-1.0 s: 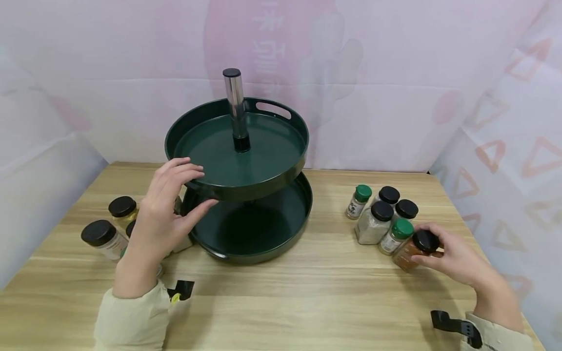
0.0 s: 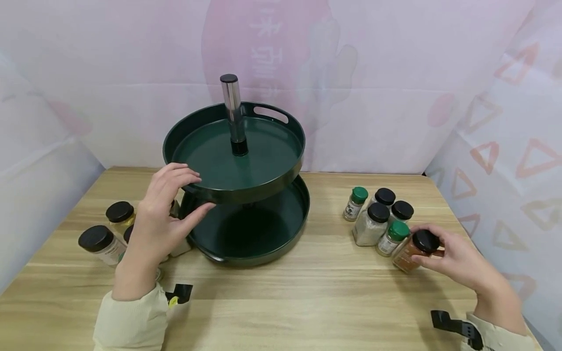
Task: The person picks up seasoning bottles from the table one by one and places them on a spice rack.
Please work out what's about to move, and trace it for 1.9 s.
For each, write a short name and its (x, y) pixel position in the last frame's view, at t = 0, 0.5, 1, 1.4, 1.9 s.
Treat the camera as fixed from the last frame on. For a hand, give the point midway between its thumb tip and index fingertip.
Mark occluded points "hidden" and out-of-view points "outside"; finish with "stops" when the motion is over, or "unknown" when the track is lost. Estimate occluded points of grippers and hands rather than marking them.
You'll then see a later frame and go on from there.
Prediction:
square jar of red spice with black lid: (414, 251) (420, 250) (424, 238) (411, 220) (389, 190)
right hand: (400, 246) (405, 244) (409, 234) (398, 216) (376, 186)

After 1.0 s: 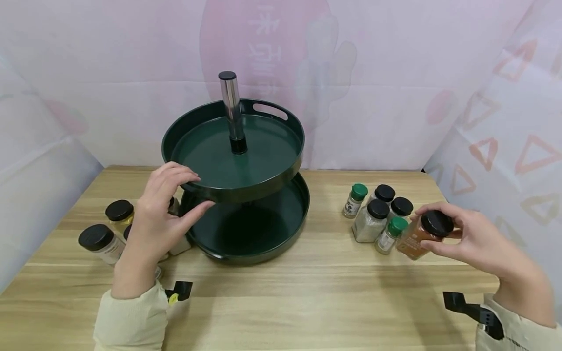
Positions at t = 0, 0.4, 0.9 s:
square jar of red spice with black lid: (423, 235) (411, 217) (389, 186)
right hand: (409, 230) (397, 213) (375, 183)

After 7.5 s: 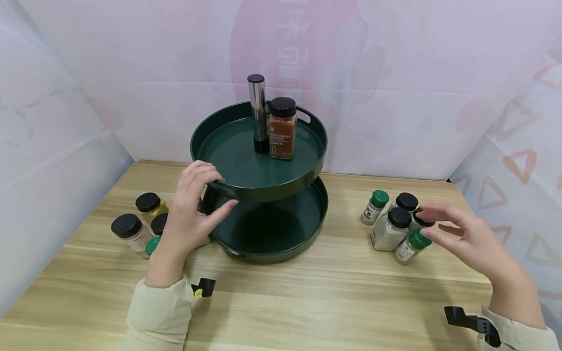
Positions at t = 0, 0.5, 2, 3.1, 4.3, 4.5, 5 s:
round spice bottle with green cap: (411, 247) (411, 247) (411, 247) (416, 244) (406, 228) (398, 219) (371, 201)
right hand: (413, 220) (409, 231) (401, 245) (405, 241) (397, 226) (390, 217) (364, 199)

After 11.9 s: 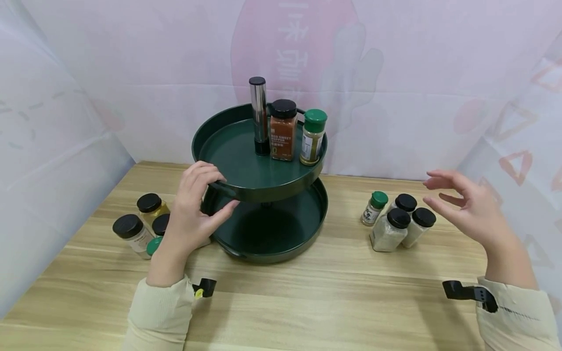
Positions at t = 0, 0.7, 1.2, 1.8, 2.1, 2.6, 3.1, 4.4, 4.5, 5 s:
square jar of white powder with black lid: (418, 226) (418, 226) (418, 226) (418, 225) (416, 226) (414, 226) (415, 225) (428, 214) (429, 212) (435, 202)
right hand: (417, 188) (419, 210) (415, 217) (409, 220) (406, 221) (406, 219) (406, 219) (420, 208) (422, 205) (430, 195)

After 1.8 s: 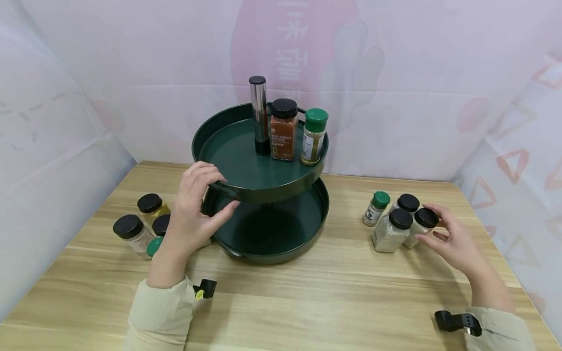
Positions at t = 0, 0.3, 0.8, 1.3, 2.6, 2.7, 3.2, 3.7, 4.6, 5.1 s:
square jar of white powder with black lid: (421, 226) (419, 227) (417, 227) (417, 226) (431, 215) (432, 213) (439, 202) (435, 195) (401, 184) (385, 177)
right hand: (412, 220) (409, 221) (408, 220) (408, 220) (423, 208) (424, 205) (432, 195) (429, 187) (400, 175) (383, 167)

